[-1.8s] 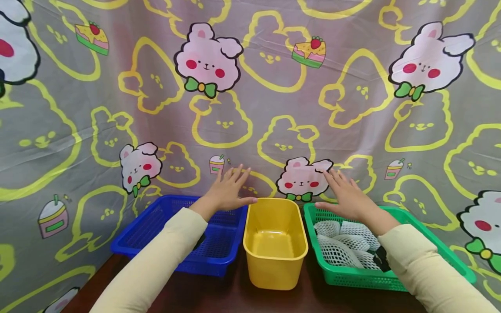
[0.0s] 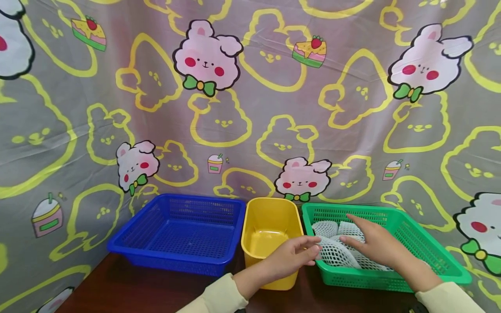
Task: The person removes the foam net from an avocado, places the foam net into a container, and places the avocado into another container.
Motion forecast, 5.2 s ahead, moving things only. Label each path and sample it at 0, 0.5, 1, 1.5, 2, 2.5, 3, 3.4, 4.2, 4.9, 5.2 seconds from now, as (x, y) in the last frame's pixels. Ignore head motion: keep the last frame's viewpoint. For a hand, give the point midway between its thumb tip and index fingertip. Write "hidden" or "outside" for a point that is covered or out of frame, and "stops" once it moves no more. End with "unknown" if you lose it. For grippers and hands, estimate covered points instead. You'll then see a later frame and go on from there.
white foam net: (337, 254) (337, 254) (337, 254) (337, 254) (337, 254) (333, 251) (329, 248) (332, 244) (342, 240) (336, 251) (328, 261)
dark green avocado: (336, 255) (336, 255) (336, 255) (336, 255) (336, 255) (333, 252) (329, 249) (334, 246) (343, 241) (337, 252) (329, 262)
left hand: (321, 245) (330, 279) (332, 279) (331, 270) (331, 271) (331, 271) (331, 271) (331, 271) (330, 280) (306, 283) (294, 283)
right hand: (343, 227) (335, 236) (328, 246) (326, 251) (328, 255) unknown

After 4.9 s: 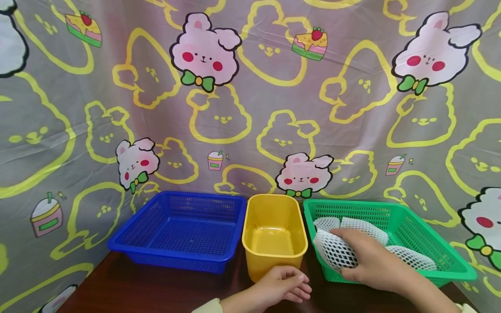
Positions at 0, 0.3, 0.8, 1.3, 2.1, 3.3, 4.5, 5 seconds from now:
white foam net: (337, 250) (329, 261) (312, 281) (293, 293) (271, 299) (268, 300) (275, 300) (275, 299)
dark green avocado: (338, 251) (330, 262) (313, 282) (294, 295) (272, 301) (269, 301) (275, 301) (275, 300)
left hand: (307, 281) (295, 281) (278, 284) (261, 289) (249, 292) (248, 295) (253, 307) (258, 298)
right hand: (332, 253) (324, 263) (304, 283) (285, 295) (265, 303) (261, 303) (277, 307) (277, 309)

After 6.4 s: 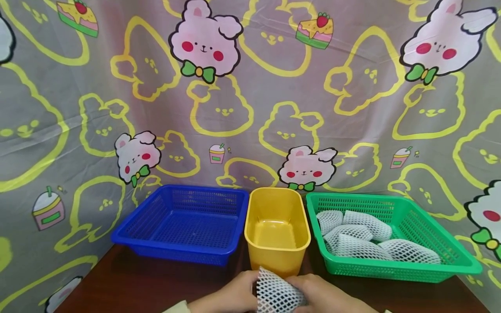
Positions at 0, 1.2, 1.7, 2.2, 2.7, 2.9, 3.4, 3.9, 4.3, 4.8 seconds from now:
white foam net: (279, 293) (280, 292) (278, 293) (283, 294) (292, 292) (295, 291) (304, 284) (302, 272) (293, 241) (282, 214)
dark green avocado: (274, 294) (267, 289) (263, 289) (259, 288) (257, 288) (256, 286) (252, 286) (249, 286) stops
left hand: (262, 300) (261, 290) (262, 290) (261, 290) (257, 288) (255, 287) (250, 285) (247, 285) stops
right hand: (284, 303) (284, 299) (276, 299) (286, 297) (295, 295) (298, 294) (307, 287) (302, 272) (293, 243) (284, 216)

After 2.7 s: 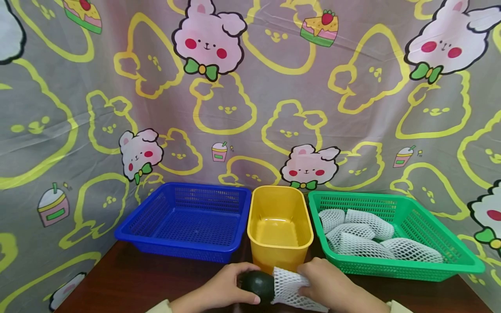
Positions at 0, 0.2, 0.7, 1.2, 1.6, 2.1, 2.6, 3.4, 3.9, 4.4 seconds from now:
white foam net: (295, 290) (298, 289) (306, 281) (301, 267) (292, 238) (282, 211) (279, 205) (279, 208) (276, 214) (278, 217)
dark green avocado: (260, 285) (259, 284) (255, 283) (252, 283) (250, 282) stops
left hand: (260, 286) (258, 285) (253, 283) (251, 282) stops
right hand: (298, 293) (301, 292) (310, 285) (306, 271) (296, 241) (287, 215) (283, 208) (284, 208) (279, 218) (280, 220)

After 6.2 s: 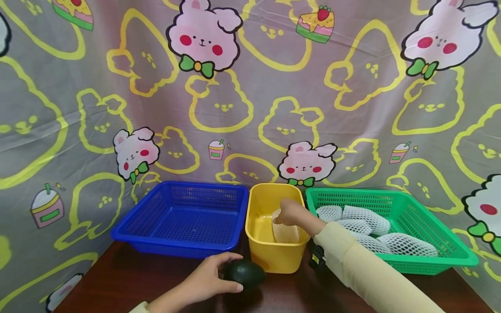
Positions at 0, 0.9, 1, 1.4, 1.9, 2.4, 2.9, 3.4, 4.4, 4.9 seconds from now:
dark green avocado: (243, 274) (226, 261) (222, 256) (207, 237) (192, 221) (177, 215) (167, 215) (165, 215) hidden hidden
left hand: (242, 273) (221, 259) (218, 255) (203, 236) (188, 220) (173, 214) (165, 215) (162, 216) unknown
right hand: (277, 220) (259, 221) (257, 224) (248, 232) (232, 253) (226, 259) (228, 248) stops

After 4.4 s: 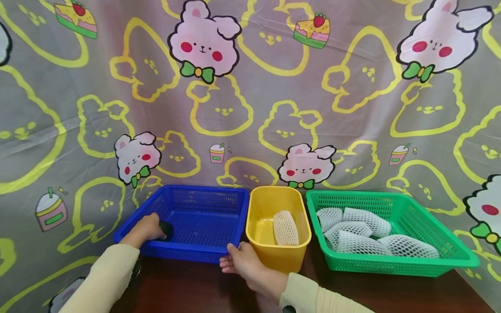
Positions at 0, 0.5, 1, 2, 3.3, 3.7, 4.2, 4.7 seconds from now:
right hand: (228, 248) (228, 248) (228, 248) (229, 249) (242, 258) (257, 249) (284, 235) (307, 224)

